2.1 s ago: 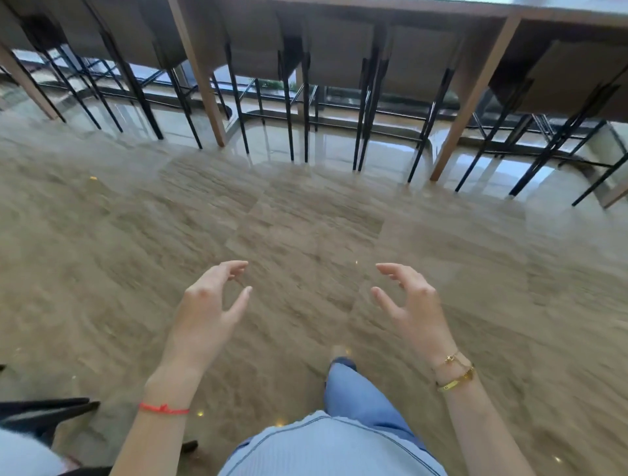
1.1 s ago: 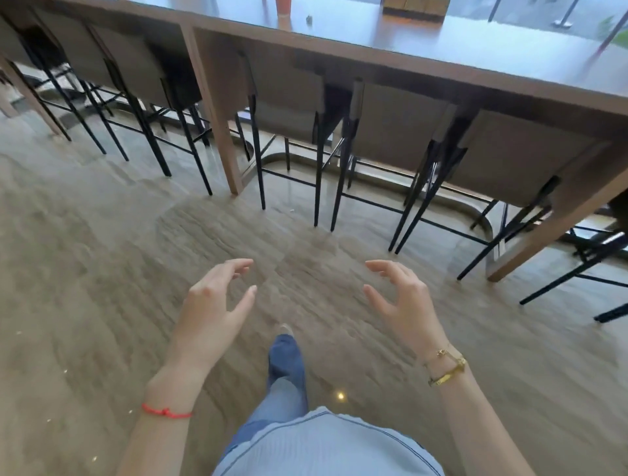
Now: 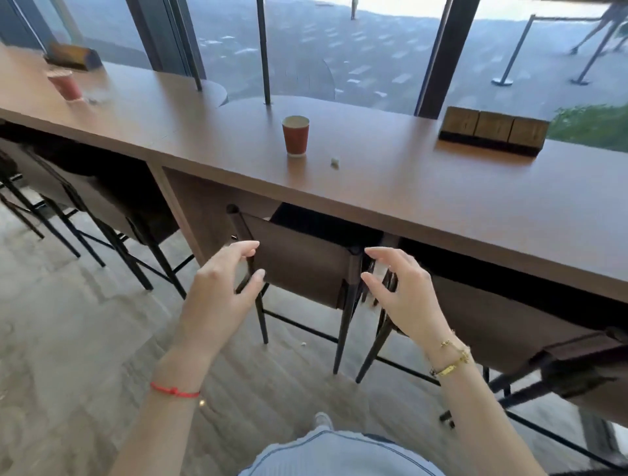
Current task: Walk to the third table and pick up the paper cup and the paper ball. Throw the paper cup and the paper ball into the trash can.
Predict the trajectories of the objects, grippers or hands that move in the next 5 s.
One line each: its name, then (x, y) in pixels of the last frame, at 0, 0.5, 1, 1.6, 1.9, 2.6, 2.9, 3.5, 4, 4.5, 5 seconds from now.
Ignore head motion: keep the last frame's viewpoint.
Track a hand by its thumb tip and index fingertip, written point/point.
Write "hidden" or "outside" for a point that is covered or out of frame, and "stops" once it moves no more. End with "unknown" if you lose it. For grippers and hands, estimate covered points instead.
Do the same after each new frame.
red paper cup: (295, 135) (295, 135) (295, 135) (283, 141) (259, 170) (134, 347) outside hidden hidden hidden hidden
small white paper ball: (335, 163) (335, 163) (335, 163) (324, 163) (310, 178) (197, 288) outside hidden hidden hidden hidden
left hand: (261, 274)/(258, 247) (276, 155)/(259, 127) (296, 145)/(279, 110) (286, 149)/(273, 124) (269, 179)/(248, 151) (169, 350)/(104, 349) outside unknown
right hand: (365, 276)/(366, 250) (335, 166)/(337, 150) (334, 156)/(328, 148) (325, 158)/(318, 148) (311, 173)/(303, 160) (196, 283)/(178, 273) outside unknown

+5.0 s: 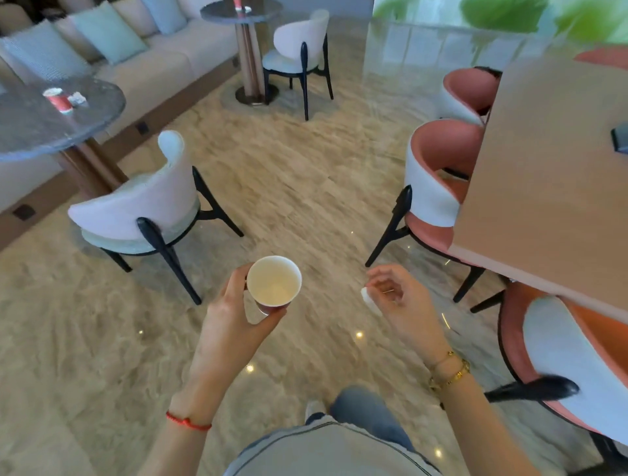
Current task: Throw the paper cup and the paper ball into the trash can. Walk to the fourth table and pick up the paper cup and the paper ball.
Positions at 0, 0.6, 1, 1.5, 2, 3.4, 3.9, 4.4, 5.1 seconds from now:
red paper cup: (274, 284) (308, 148) (320, 102) (345, 53) (374, 40) (470, 23) (495, 48) (483, 66) (483, 66)
small white paper ball: (368, 297) (367, 143) (369, 90) (380, 40) (404, 29) (485, 3) (507, 22) hidden hidden
left hand: (289, 312)/(261, 272) (319, 140)/(305, 117) (330, 86)/(319, 69) (351, 33)/(346, 18) (380, 18)/(379, 5) outside (501, 17)/(505, 14) (504, 17)/(510, 16) outside
right hand: (368, 288)/(366, 276) (369, 142)/(369, 134) (371, 89)/(371, 83) (382, 40)/(383, 35) (406, 30)/(408, 25) (488, 3)/(490, 1) (511, 23)/(511, 21) (514, 25)/(518, 26) (514, 9)/(520, 8)

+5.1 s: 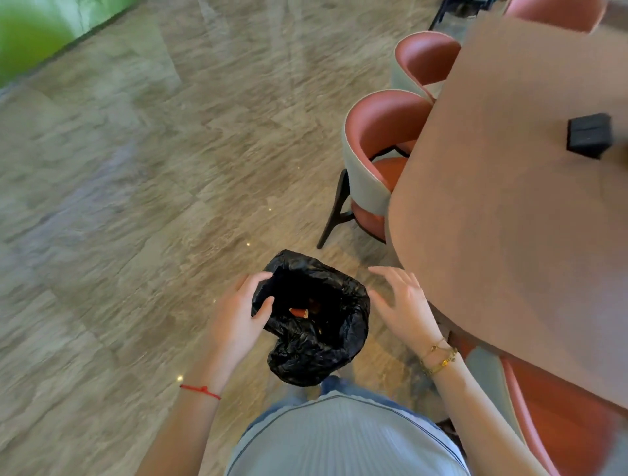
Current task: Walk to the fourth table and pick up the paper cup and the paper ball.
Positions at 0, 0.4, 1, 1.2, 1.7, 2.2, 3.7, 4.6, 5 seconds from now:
left hand: (273, 297)/(270, 273) (294, 369)/(304, 339) outside outside outside unknown
right hand: (371, 290)/(368, 270) (411, 424)/(421, 395) outside outside unknown

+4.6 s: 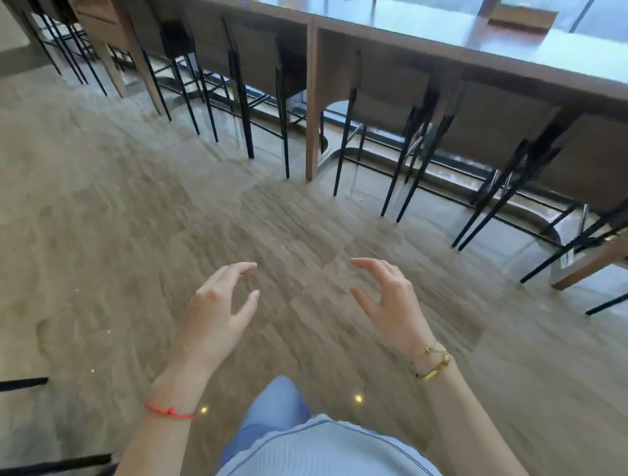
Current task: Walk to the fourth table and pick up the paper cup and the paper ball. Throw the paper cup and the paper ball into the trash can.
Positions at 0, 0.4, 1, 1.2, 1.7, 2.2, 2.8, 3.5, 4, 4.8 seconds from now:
red paper cup: hidden outside outside outside outside outside outside outside outside (288, 15)
larger crumpled white paper ball: hidden hidden outside outside outside outside outside outside outside (276, 29)
left hand: (254, 296)/(256, 270) (265, 182)/(268, 164) (287, 81)/(289, 71) (295, 62)/(295, 53) (282, 37)/(281, 28) (247, 7)/outside outside outside outside (274, 12)/outside
right hand: (351, 287)/(352, 263) (333, 179)/(335, 165) (333, 90)/(336, 81) (336, 68)/(338, 61) (319, 35)/(318, 29) (277, 4)/outside outside outside outside (273, 25)/(274, 21)

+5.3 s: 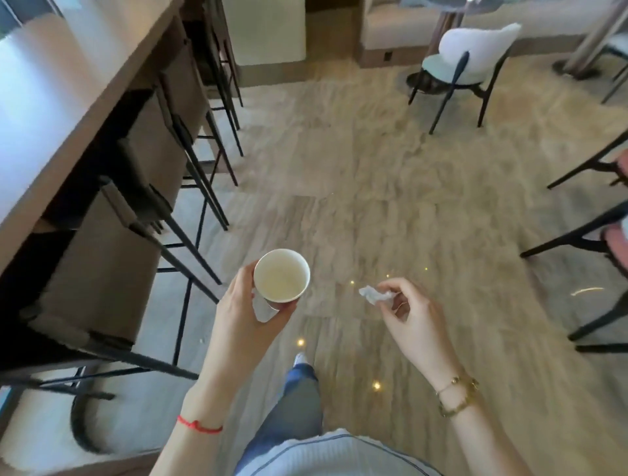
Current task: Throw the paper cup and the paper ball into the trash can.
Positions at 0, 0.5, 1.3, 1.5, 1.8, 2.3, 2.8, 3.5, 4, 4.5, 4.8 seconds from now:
red paper cup: (282, 278) (361, 160) (454, 86) (463, 71) (475, 61) (518, 39) (580, 31) outside outside outside outside
larger crumpled white paper ball: (374, 294) (437, 171) (513, 87) (524, 67) (527, 59) (563, 28) (626, 16) outside outside outside outside
left hand: (299, 305)/(270, 267) (375, 159)/(365, 132) (470, 69)/(466, 53) (483, 50)/(478, 37) (496, 38)/(492, 26) (535, 12)/outside (600, 0)/outside outside outside outside outside
right hand: (379, 302)/(379, 294) (439, 174)/(443, 163) (514, 87)/(518, 80) (526, 66)/(530, 60) (529, 57)/(532, 52) (562, 27)/(567, 22) (625, 15)/outside outside outside outside outside

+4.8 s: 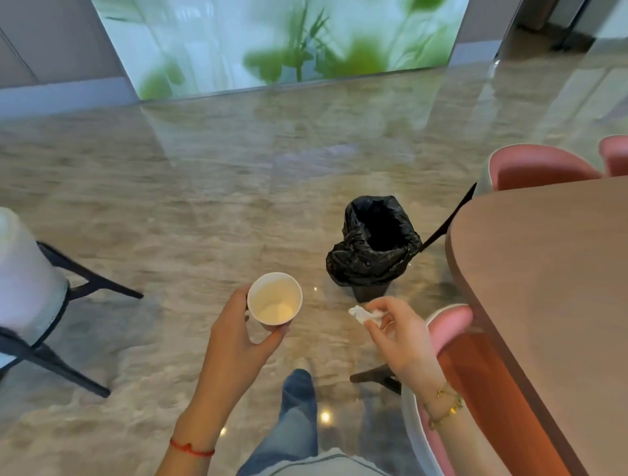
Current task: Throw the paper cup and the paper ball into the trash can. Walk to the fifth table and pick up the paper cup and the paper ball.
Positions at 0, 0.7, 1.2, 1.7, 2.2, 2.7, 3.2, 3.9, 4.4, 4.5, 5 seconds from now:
red paper cup: (275, 301) (337, 209) (366, 205) (371, 231) (371, 231) (371, 231) hidden hidden hidden hidden hidden
larger crumpled white paper ball: (364, 314) (382, 181) (402, 169) (386, 171) hidden hidden hidden hidden hidden hidden hidden
left hand: (292, 325)/(269, 286) (346, 171)/(339, 148) (384, 158)/(375, 147) (374, 163)/(372, 155) (356, 132)/(356, 127) (317, 131)/(312, 123) (232, 185)/(217, 176) (36, 346)/outside outside outside outside
right hand: (369, 323)/(368, 310) (384, 183)/(385, 178) (401, 168)/(404, 169) (403, 168)/(403, 167) (401, 136)/(402, 131) (367, 131)/(364, 124) (276, 152)/(268, 146) (99, 248)/(79, 245) outside outside outside

